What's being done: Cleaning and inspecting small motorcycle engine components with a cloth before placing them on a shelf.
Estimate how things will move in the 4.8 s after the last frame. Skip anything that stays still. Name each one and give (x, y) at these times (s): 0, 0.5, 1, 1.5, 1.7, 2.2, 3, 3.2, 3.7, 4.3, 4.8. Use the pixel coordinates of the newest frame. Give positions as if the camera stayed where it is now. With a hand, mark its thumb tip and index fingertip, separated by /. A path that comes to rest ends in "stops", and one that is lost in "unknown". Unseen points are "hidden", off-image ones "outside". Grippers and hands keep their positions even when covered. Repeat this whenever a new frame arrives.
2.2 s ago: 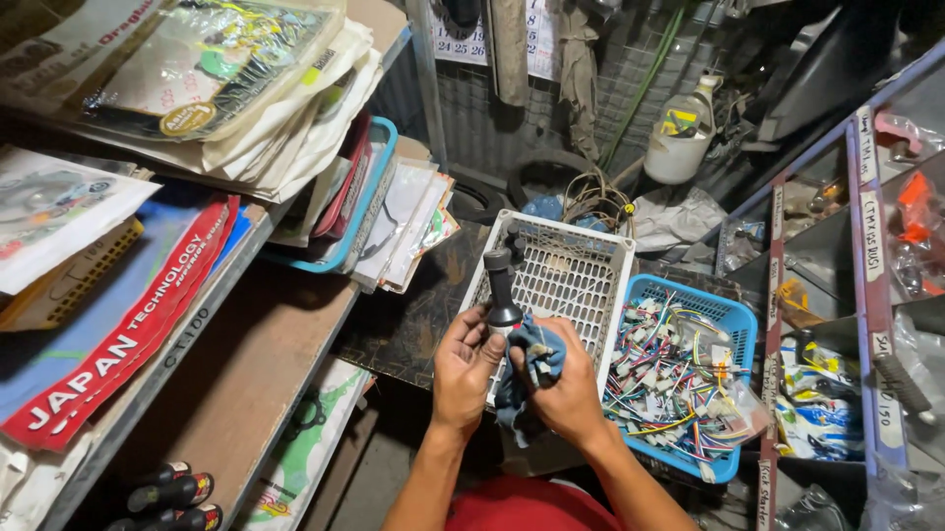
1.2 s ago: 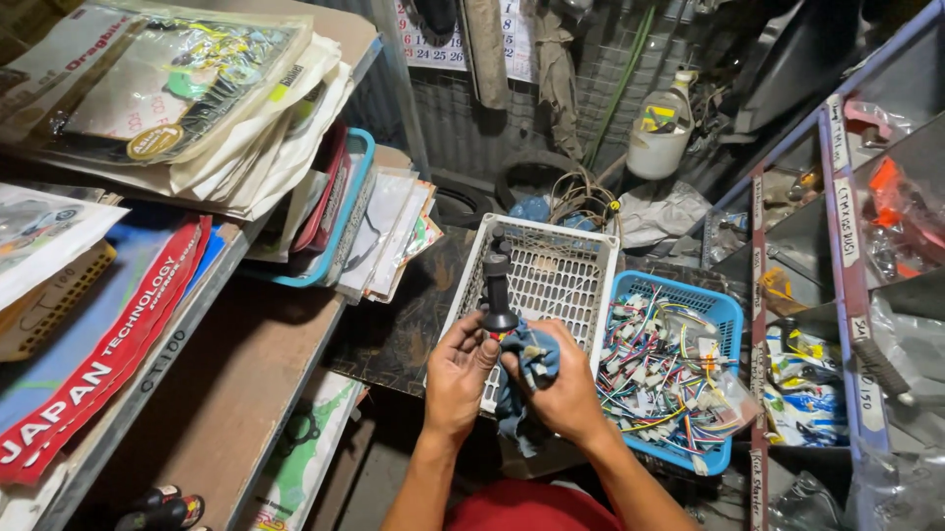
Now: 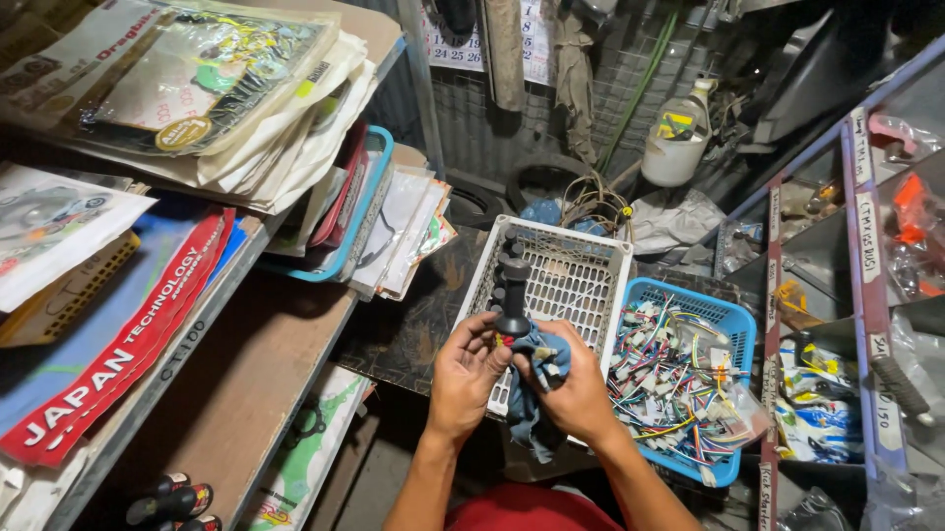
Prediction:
small black long-necked bottle: (512, 313) (526, 327) (525, 340) (511, 315) (505, 313) (532, 340) (523, 326) (540, 345) (494, 320) (514, 337) (486, 316)
blue cleaning cloth: (537, 375) (544, 365) (541, 366) (538, 377) (534, 374) (545, 363) (542, 374) (558, 371) (525, 371) (529, 367) (517, 366)
left hand: (510, 356)/(501, 315) (521, 378)/(517, 342) (516, 391)/(514, 354) (512, 359)/(514, 329) (500, 353)/(496, 324) (513, 382)/(522, 353) (517, 355)/(513, 324) (525, 374)/(542, 350) (491, 346)/(490, 319) (511, 375)/(510, 343) (466, 344)/(477, 324)
right hand: (513, 362)/(518, 328) (529, 343)/(539, 331) (530, 336)/(531, 329) (517, 365)/(523, 327) (511, 367)/(518, 329) (531, 333)/(545, 330) (520, 354)/(530, 342) (545, 329)/(548, 344) (500, 362)/(507, 323) (502, 340)/(510, 338) (491, 362)/(499, 317)

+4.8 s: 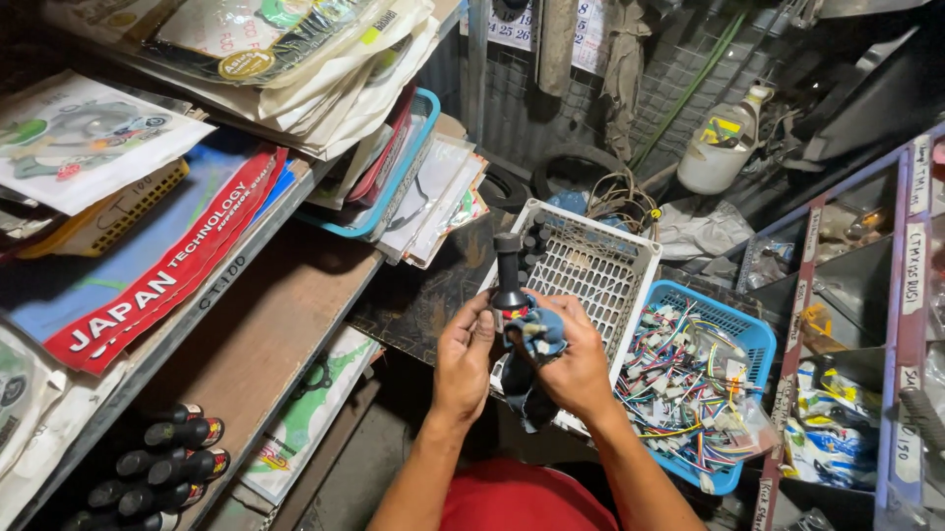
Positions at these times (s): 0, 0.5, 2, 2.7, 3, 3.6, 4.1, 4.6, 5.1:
small black long-necked bottle: (509, 289) (522, 299) (535, 302) (503, 289) (513, 297) (534, 316) (507, 293) (530, 303) (530, 307)
left hand: (486, 314)/(498, 296) (519, 333)/(509, 305) (522, 339)/(522, 311) (486, 312)/(502, 296) (495, 316)/(503, 305) (526, 354)/(534, 335) (489, 314)/(496, 303) (524, 339)/(514, 312) (526, 342)/(512, 315)
right hand: (509, 335)/(523, 291) (518, 329)/(527, 310) (525, 314)/(534, 324) (499, 333)/(514, 284) (518, 331)/(522, 320) (536, 297)/(537, 308) (499, 348)/(518, 293) (522, 324)/(524, 333) (517, 325)/(520, 329)

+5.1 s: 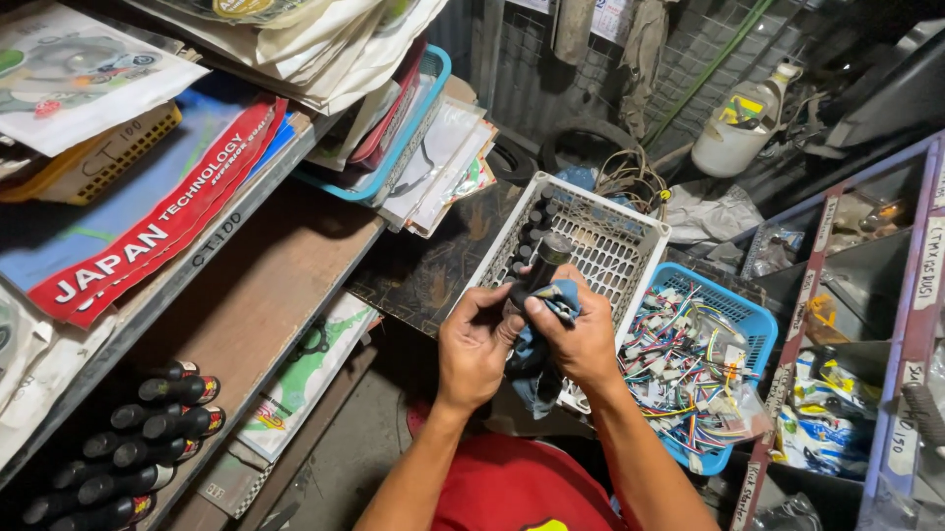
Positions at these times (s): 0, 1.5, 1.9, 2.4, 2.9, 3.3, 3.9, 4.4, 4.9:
small black long-necked bottle: (534, 283) (542, 297) (520, 273) (543, 289) (523, 274) (521, 274) (564, 296) (568, 300) (563, 288)
blue cleaning cloth: (540, 327) (552, 324) (524, 316) (541, 326) (538, 321) (539, 327) (565, 325) (579, 314) (564, 325)
left hand: (528, 318)/(515, 290) (540, 334)/(530, 296) (501, 299)/(512, 282) (537, 326)/(530, 290) (527, 303)/(524, 286) (522, 301)/(523, 292) (554, 325)/(548, 292) (551, 343)/(547, 301) (534, 318)/(540, 300)
right hand: (520, 300)/(523, 305) (553, 289)/(544, 273) (524, 300)/(532, 266) (551, 285)/(543, 279) (530, 318)/(539, 272) (546, 320)/(535, 294) (567, 302)/(556, 297) (577, 286)/(571, 284) (544, 316)/(555, 299)

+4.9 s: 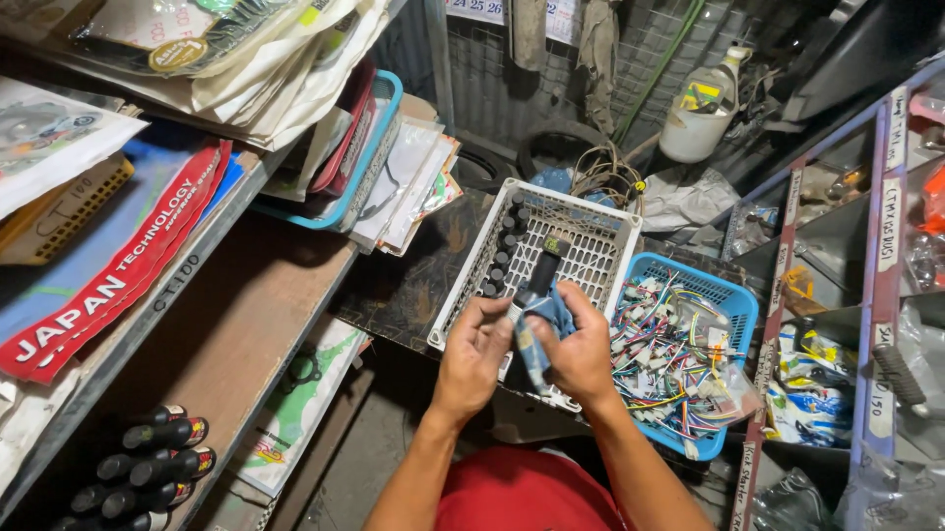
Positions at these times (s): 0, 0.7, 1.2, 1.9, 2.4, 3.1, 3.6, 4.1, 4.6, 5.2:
small black long-necked bottle: (536, 291) (495, 275) (488, 280) (481, 285) (526, 297) (507, 287) (549, 304) (529, 288) (552, 289) (535, 305)
blue cleaning cloth: (540, 327) (504, 322) (522, 326) (505, 333) (533, 334) (506, 328) (548, 326) (519, 326) (538, 318) (529, 323)
left hand: (509, 324)/(515, 305) (483, 309)/(476, 283) (498, 313)/(490, 286) (493, 318)/(481, 295) (539, 349)/(516, 300) (511, 326)/(487, 280) (541, 357)/(529, 311) (504, 325)/(501, 287) (537, 343)/(522, 296) (521, 368)/(514, 308)
right hand: (519, 320)/(530, 302) (491, 318)/(501, 280) (521, 324)/(513, 297) (503, 323)/(500, 289) (523, 316)/(527, 292) (494, 315)/(500, 287) (554, 275)/(550, 284) (500, 320)/(512, 303) (530, 295)/(540, 312) (545, 282)/(522, 296)

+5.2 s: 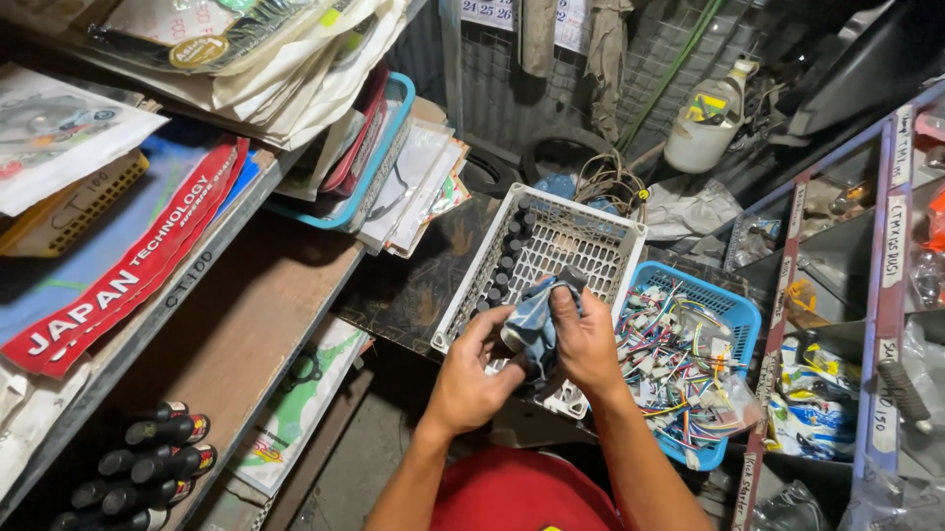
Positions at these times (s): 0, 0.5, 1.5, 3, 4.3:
small black long-necked bottle: (542, 308) (496, 280) (499, 278) (545, 304) (543, 313)
blue cleaning cloth: (536, 326) (509, 320) (535, 328) (552, 319) (557, 319)
left hand: (525, 371)/(520, 310) (488, 306)/(493, 288) (499, 305)/(513, 285) (541, 359)/(533, 312) (542, 355)/(527, 311)
right hand: (553, 285)/(529, 298) (503, 314)/(505, 272) (524, 320)/(531, 298) (547, 299)/(544, 287) (556, 297)/(553, 284)

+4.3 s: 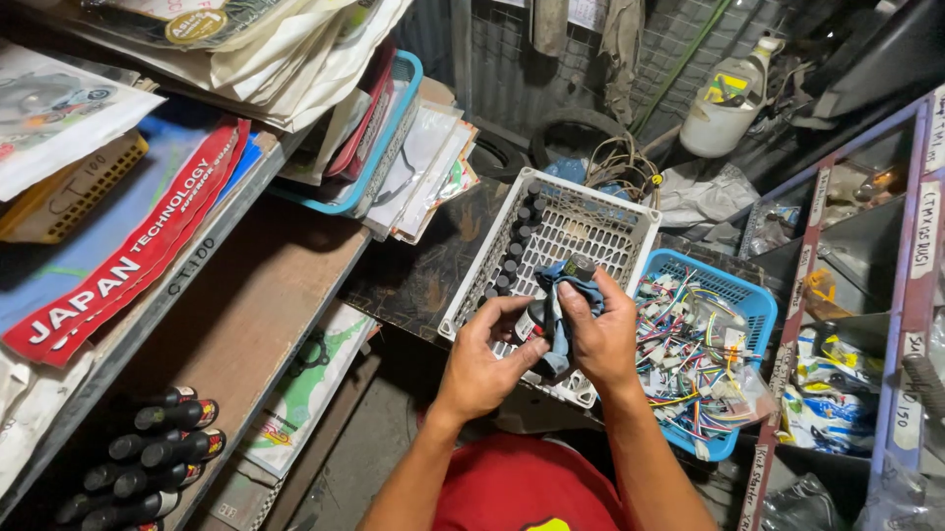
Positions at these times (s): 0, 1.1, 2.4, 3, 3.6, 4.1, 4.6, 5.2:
small black long-necked bottle: (548, 304) (515, 279) (551, 303) (562, 290) (534, 293) (541, 288) (512, 287) (497, 273)
blue cleaning cloth: (563, 310) (534, 320) (553, 329) (565, 305) (536, 314) (560, 315) (549, 316) (527, 324)
left hand: (546, 346)/(532, 301) (519, 316)/(501, 279) (529, 352)/(542, 320) (556, 346)/(538, 303) (527, 349)/(516, 298) (539, 351)/(529, 293) (519, 324)/(520, 281) (509, 303)/(505, 288)
right hand: (562, 288)/(559, 274) (523, 310)/(519, 295) (556, 303)/(547, 305) (557, 289)/(554, 289) (528, 302)/(528, 291) (548, 315)/(544, 287) (586, 332)/(524, 276) (524, 323)/(519, 285)

